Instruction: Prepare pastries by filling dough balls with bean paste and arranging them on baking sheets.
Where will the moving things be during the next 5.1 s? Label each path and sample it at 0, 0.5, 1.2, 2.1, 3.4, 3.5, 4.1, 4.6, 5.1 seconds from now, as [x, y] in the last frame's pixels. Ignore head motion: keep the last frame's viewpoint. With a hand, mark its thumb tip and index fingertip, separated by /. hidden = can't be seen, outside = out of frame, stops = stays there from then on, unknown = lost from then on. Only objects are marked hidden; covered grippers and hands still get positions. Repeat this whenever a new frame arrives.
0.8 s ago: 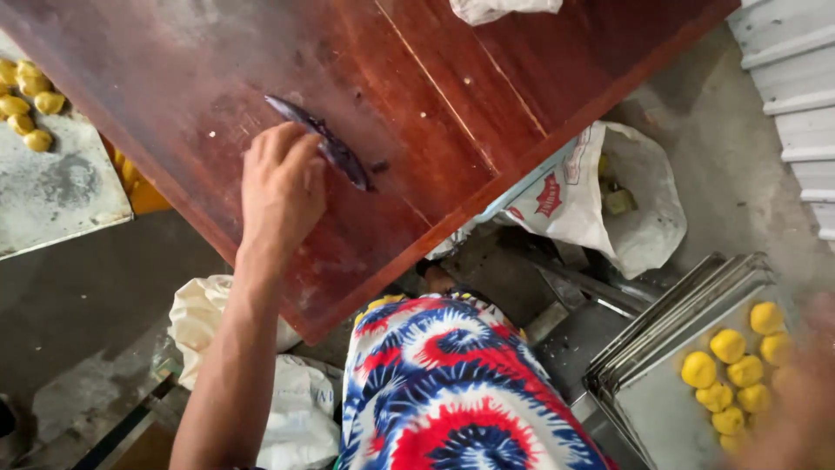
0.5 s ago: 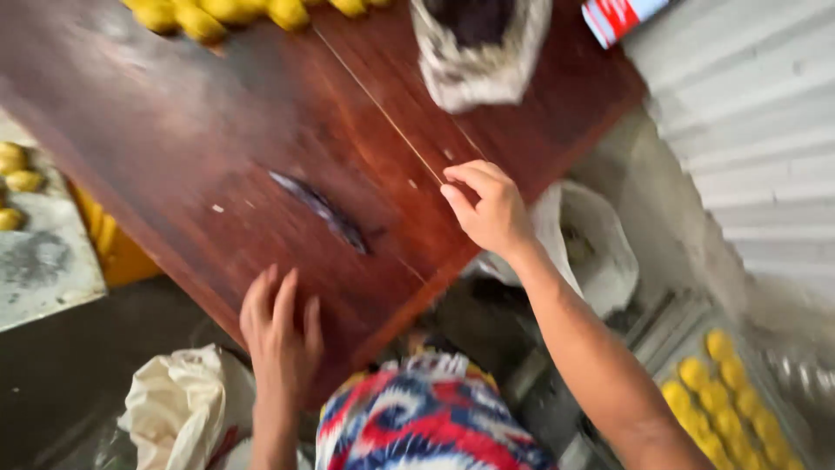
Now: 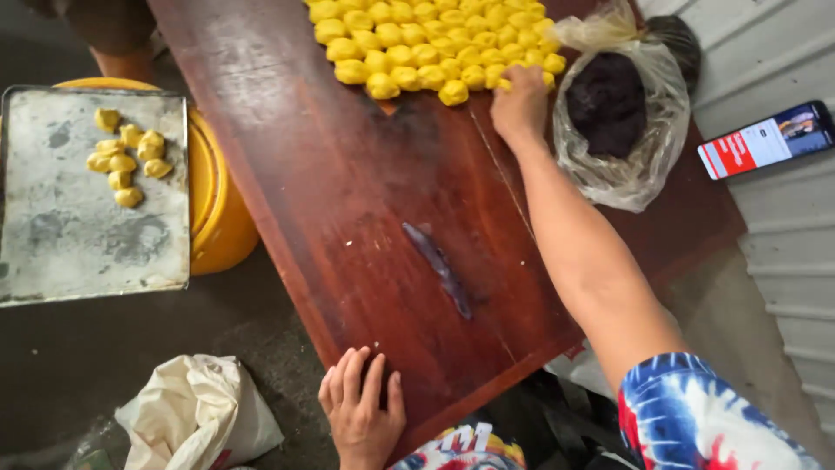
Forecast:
yellow dough piece: [506, 85] [393, 312] [399, 331] hidden [394, 354] stops
metal baking tray with rows of yellow pastries: outside outside outside outside [701, 385] [660, 343] [603, 303] [596, 300] [606, 254]
left hand: [394, 373]/[380, 354] [401, 360]/[394, 329] [423, 396]/[416, 345] outside outside/[604, 445] outside/[575, 418] [548, 441]/[548, 393] [553, 442]/[540, 403] [417, 397]/[409, 381]
right hand: [501, 88]/[505, 76] [394, 376]/[393, 329] [413, 394]/[412, 326] outside outside outside/[829, 424] [767, 307]/[769, 330] [752, 295]/[759, 319] [640, 330]/[642, 319]

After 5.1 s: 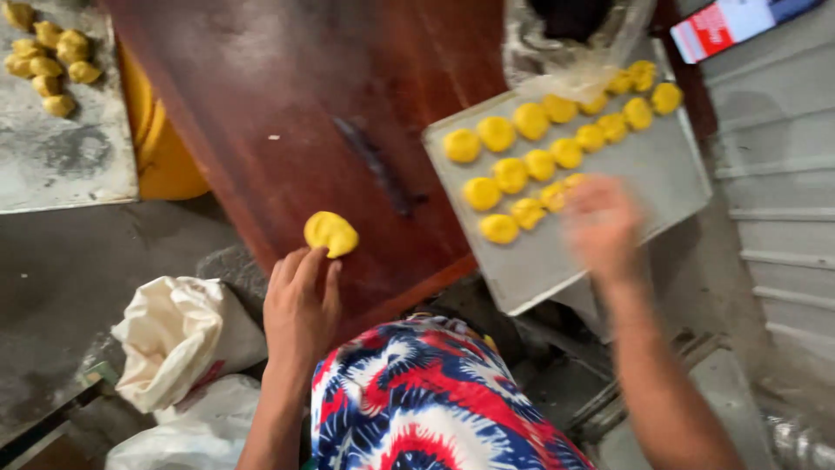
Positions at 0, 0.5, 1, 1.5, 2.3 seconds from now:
yellow dough piece: [331, 234] [317, 228] [280, 207] [278, 208] [303, 206]
left hand: [343, 268]/[335, 252] [307, 220]/[296, 217] [272, 215]/[272, 202] [258, 216]/[262, 200] [290, 202]/[291, 190]
right hand: [574, 207]/[576, 193] [315, 221]/[311, 201] [366, 194]/[378, 170] [371, 184]/[391, 158] [372, 182]/[368, 172]

